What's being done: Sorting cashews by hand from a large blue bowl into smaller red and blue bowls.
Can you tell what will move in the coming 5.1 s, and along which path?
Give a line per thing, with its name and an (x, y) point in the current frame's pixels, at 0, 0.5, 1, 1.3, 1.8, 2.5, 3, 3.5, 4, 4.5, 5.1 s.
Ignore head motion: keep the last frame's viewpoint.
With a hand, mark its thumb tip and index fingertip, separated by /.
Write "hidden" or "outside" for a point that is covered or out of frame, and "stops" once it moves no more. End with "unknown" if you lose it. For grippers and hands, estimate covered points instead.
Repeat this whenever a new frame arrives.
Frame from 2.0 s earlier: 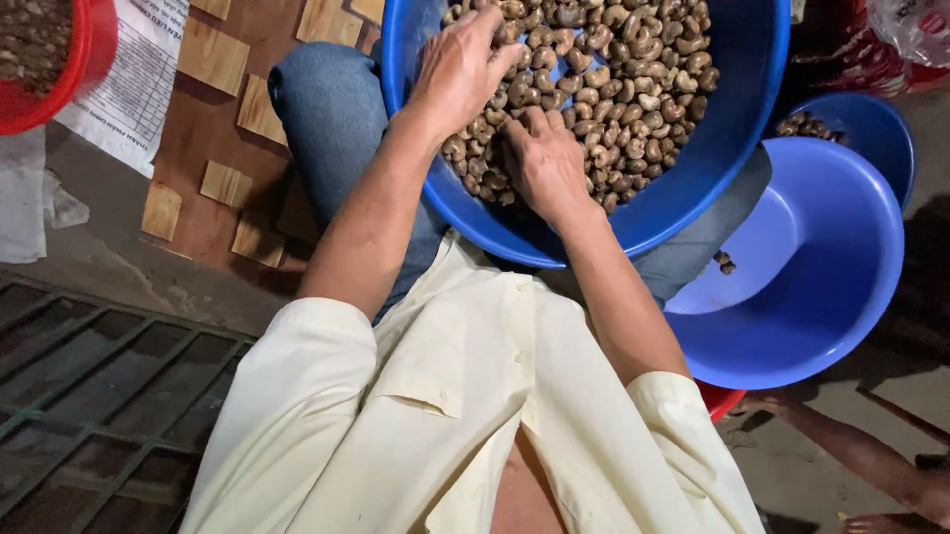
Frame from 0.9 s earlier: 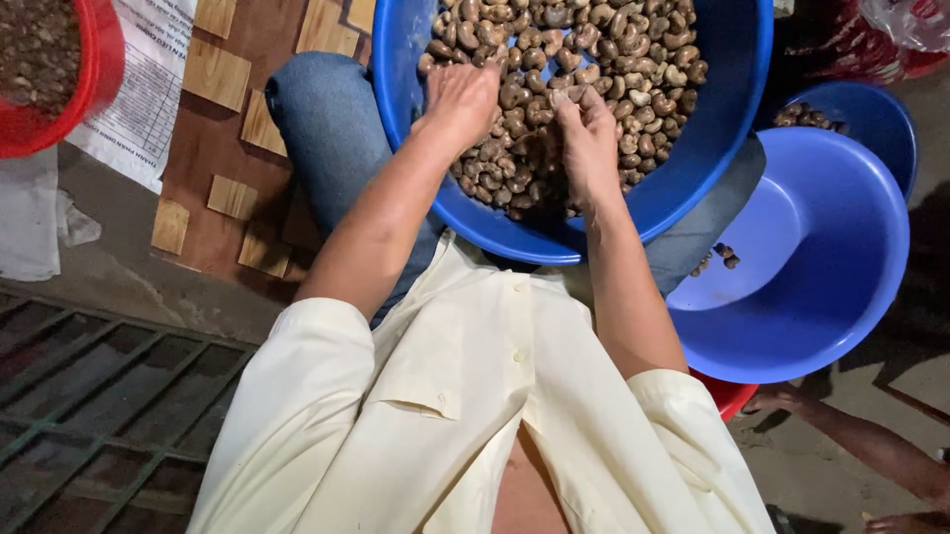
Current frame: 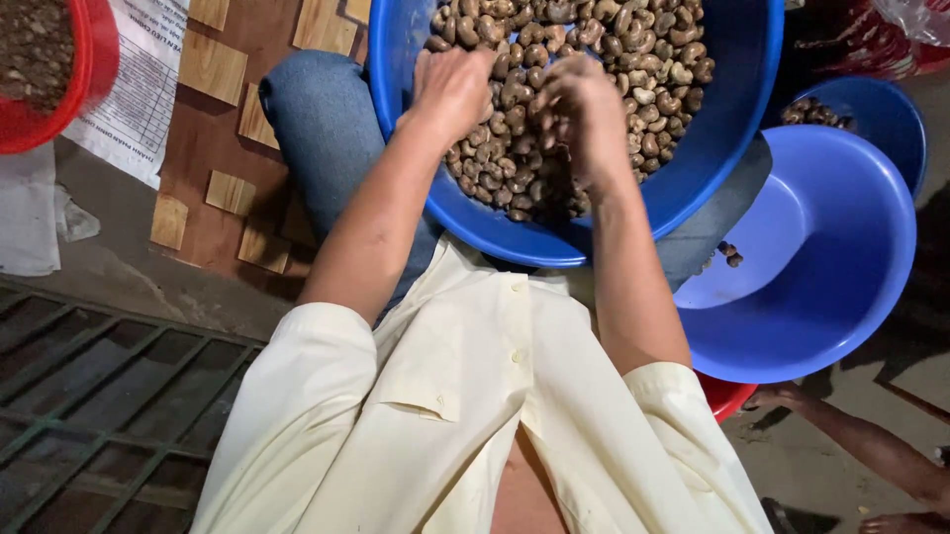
handful of brown cashews: (555, 119) (570, 124) (586, 129) (595, 133) (621, 131) (662, 127) (621, 137) (586, 146) (556, 154) (587, 138) (721, 265)
left hand: (467, 82)/(482, 75) (504, 92)/(499, 79) (541, 68)/(528, 96) (520, 137)/(508, 103) (558, 85)/(552, 70) (535, 109)/(556, 87) (523, 110)/(536, 105) (568, 74)/(566, 79) (582, 69)/(585, 66) (666, 142)/(676, 138) (548, 162)/(549, 149)
right hand: (553, 83)/(535, 79) (554, 107)/(572, 87) (535, 145)/(540, 135) (597, 111)/(578, 107) (544, 143)/(553, 126) (671, 112)/(643, 92) (598, 126)/(611, 108) (539, 146)/(552, 137) (570, 125)/(548, 117) (627, 98)/(580, 106) (756, 251)/(738, 249)

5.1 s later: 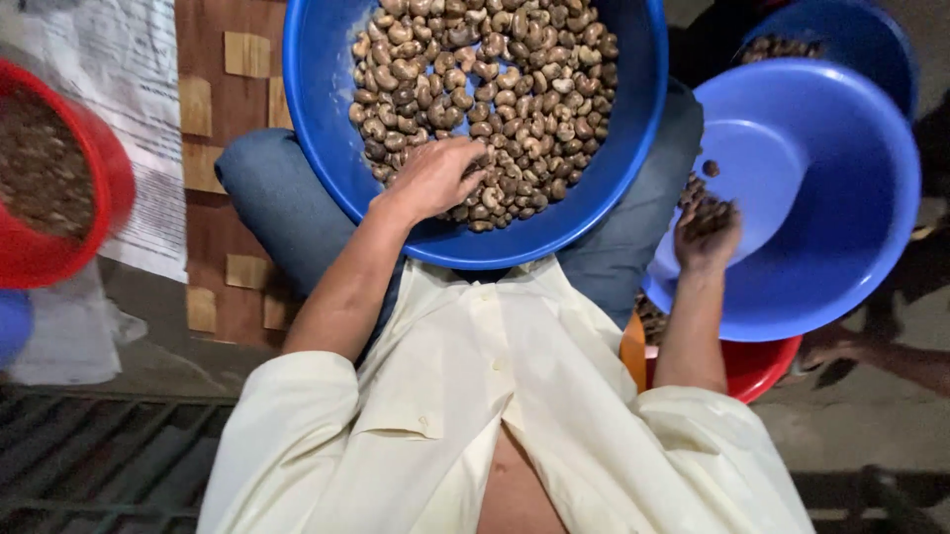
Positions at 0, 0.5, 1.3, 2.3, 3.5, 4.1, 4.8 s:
handful of brown cashews: hidden hidden hidden hidden (453, 79) (454, 53) (436, 52)
left hand: (479, 171)/(477, 159) (542, 165)/(544, 165) (459, 108)/(468, 101) (469, 158)/(467, 120) (464, 57)/(470, 61) (469, 38)/(443, 24) (414, 54)/(403, 20)
right hand: (740, 193)/(719, 196) (738, 200)/(734, 209) (555, 139)/(559, 108) (519, 119)/(540, 122) (530, 63)/(563, 41) (572, 47)/(568, 75) (517, 35)/(516, 44)

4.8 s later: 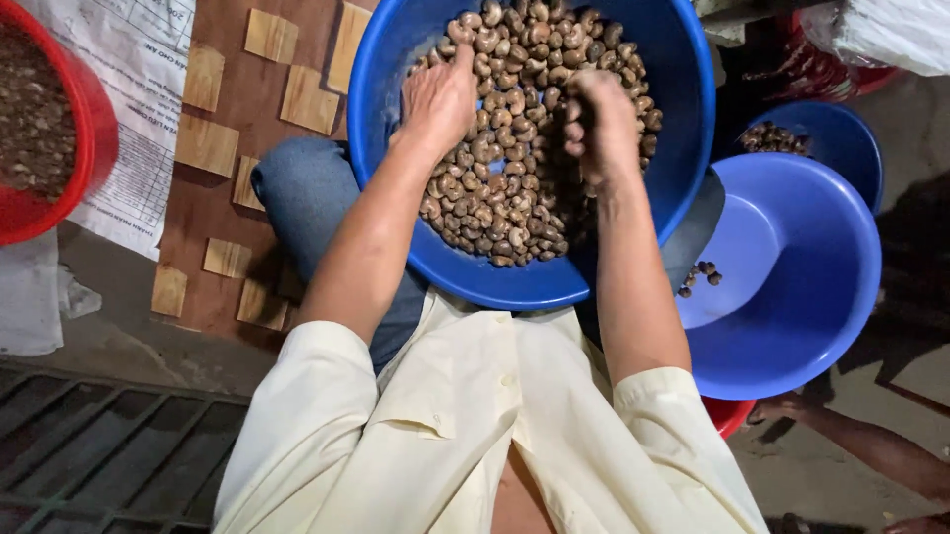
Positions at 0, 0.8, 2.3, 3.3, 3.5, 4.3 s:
handful of brown cashews: (491, 78) (475, 74) (559, 140) (689, 268) (693, 273) hidden
left hand: (464, 73)/(460, 39) (490, 46)/(498, 68) (540, 136)/(558, 81) (496, 162)/(522, 159) (499, 162)/(528, 147) (509, 163)/(519, 156)
right hand: (574, 81)/(569, 87) (566, 97)/(579, 90) (584, 97)/(559, 92) (731, 290)/(719, 289) (759, 260)/(781, 256) (543, 171)/(548, 159)

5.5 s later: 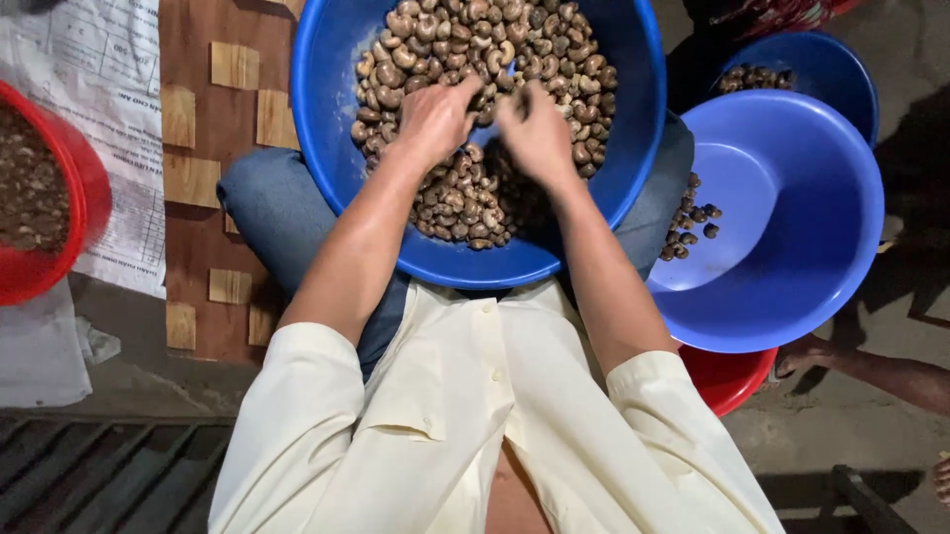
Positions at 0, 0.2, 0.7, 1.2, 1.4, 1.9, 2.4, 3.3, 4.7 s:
handful of brown cashews: hidden (550, 107) (558, 98) (566, 90) (554, 99) (554, 95) (554, 90) (524, 116) (673, 226)
left hand: (468, 118)/(478, 89) (473, 96)/(464, 126) (466, 54)/(484, 66) (486, 105)/(475, 137) (485, 124)/(477, 109) (455, 41)/(475, 60) (467, 103)/(456, 143) (499, 93)/(510, 78) (444, 114)/(456, 97)
right hand: (504, 113)/(526, 87) (560, 77)/(536, 65) (513, 104)/(524, 82) (593, 55)/(574, 60) (569, 48)/(554, 76) (508, 104)/(510, 77) (584, 45)/(545, 47) (545, 73)/(516, 92) (716, 151)/(727, 126)

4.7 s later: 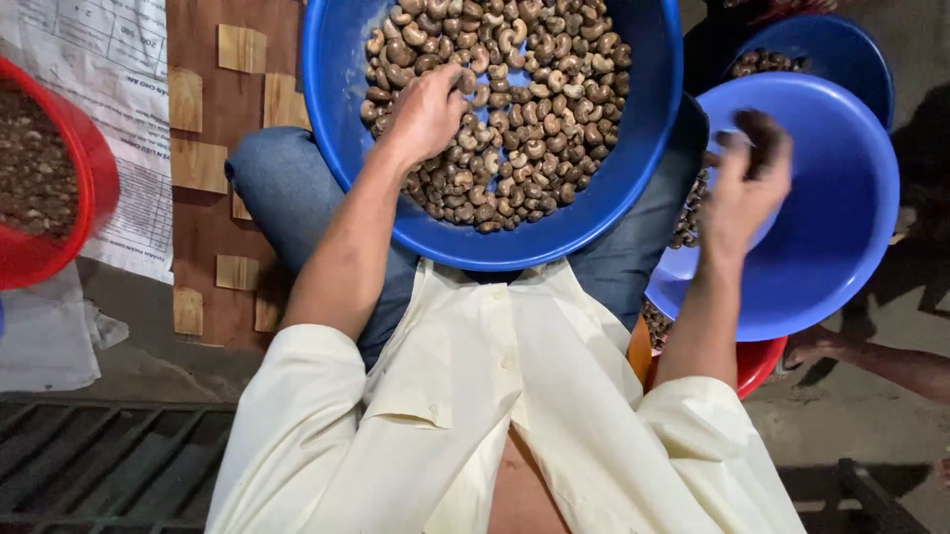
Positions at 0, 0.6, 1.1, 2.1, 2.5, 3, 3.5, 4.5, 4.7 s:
handful of brown cashews: hidden hidden (564, 106) (556, 103) (553, 101) hidden hidden hidden (556, 134)
left hand: (454, 102)/(467, 85) (458, 103)/(457, 102) (441, 128)/(473, 104) (485, 94)/(476, 108) (475, 145)/(481, 104) (478, 139)/(473, 133) (485, 86)/(509, 90) (499, 166)/(483, 163) (484, 176)/(479, 166)
right hand: (737, 141)/(749, 115) (487, 135)/(482, 107) (571, 57)/(562, 75) (512, 146)/(509, 123) (549, 74)/(541, 64) (518, 128)/(520, 124) (521, 159)/(527, 153) (518, 147)/(527, 142) (545, 99)/(542, 102)

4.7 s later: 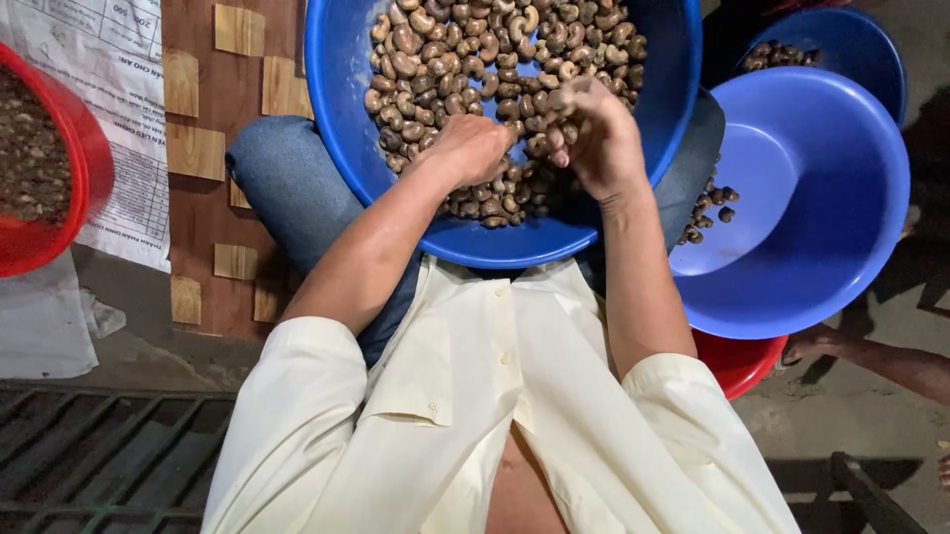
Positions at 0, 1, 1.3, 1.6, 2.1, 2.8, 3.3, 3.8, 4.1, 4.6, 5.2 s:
handful of brown cashews: (570, 131) (539, 127) (700, 147) (710, 215) (700, 200) hidden hidden hidden hidden hidden hidden
small bunch of brown cashews: hidden hidden hidden hidden hidden hidden (575, 117) (582, 106) (587, 100) (651, 129) (661, 133)
small bunch of brown cashews: hidden hidden hidden hidden hidden (503, 79) (502, 78) hidden hidden hidden (483, 158)
left hand: (491, 170)/(487, 160) (531, 109)/(538, 84) (493, 79)/(495, 68) (495, 92)/(495, 85) (506, 119)/(512, 119) (513, 82)/(528, 58) (512, 63)/(525, 62) (496, 134)/(507, 101) (502, 100)/(503, 105) (550, 91)/(535, 75) (511, 128)/(502, 150)
right hand: (562, 96)/(557, 98) (571, 90)/(538, 96) (724, 127)/(701, 112) (743, 209)/(734, 225) (753, 208)/(765, 198) (564, 125)/(572, 108) (571, 116)/(568, 104) (579, 102)/(600, 78) (574, 96)/(597, 90) (642, 107)/(641, 136) (646, 110)/(656, 140)

